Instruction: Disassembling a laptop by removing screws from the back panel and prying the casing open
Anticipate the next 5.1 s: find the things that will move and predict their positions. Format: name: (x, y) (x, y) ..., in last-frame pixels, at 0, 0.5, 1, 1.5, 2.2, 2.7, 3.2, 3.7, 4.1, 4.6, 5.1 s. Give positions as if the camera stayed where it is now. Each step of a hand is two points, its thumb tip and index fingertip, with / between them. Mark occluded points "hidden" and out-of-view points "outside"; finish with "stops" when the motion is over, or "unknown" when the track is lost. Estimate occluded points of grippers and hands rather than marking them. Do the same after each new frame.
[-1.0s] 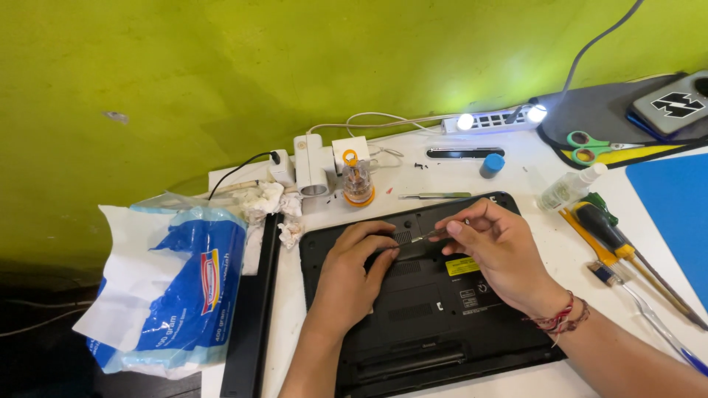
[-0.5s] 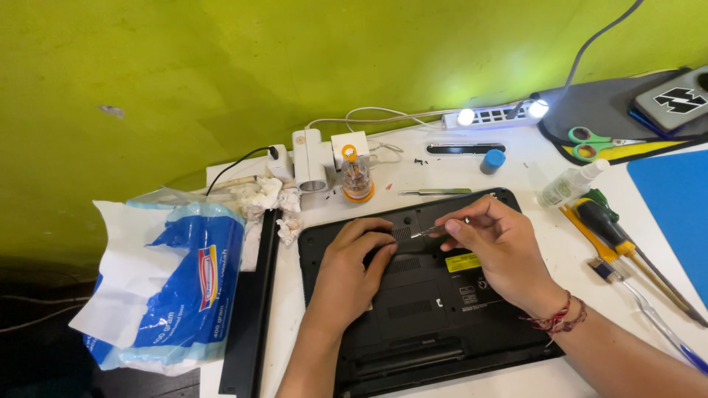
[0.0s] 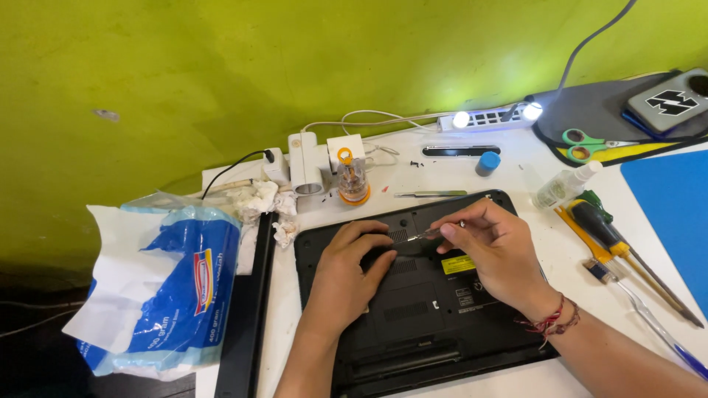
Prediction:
thin metal pry tool: (436, 231) (572, 223) (628, 311) (632, 333) (634, 337) (629, 332) (627, 330) (630, 338) (626, 341) (621, 335) (617, 338)
left hand: (393, 251)/(393, 243) (411, 271)/(402, 247) (434, 301)/(428, 256) (572, 375)/(553, 314) (568, 370)/(555, 314) (568, 371)/(554, 314) (568, 369)/(555, 314) (569, 369)/(555, 313) (564, 362)/(557, 313) stops
right hand: (444, 228)/(444, 227) (588, 210)/(592, 207) (651, 299)/(647, 288) (663, 327)/(651, 308) (668, 328)/(652, 311) (654, 323)/(642, 307) (653, 322)/(643, 306) (645, 338)/(639, 318) (618, 342)/(619, 323) (605, 335)/(627, 322) (601, 335)/(627, 331)

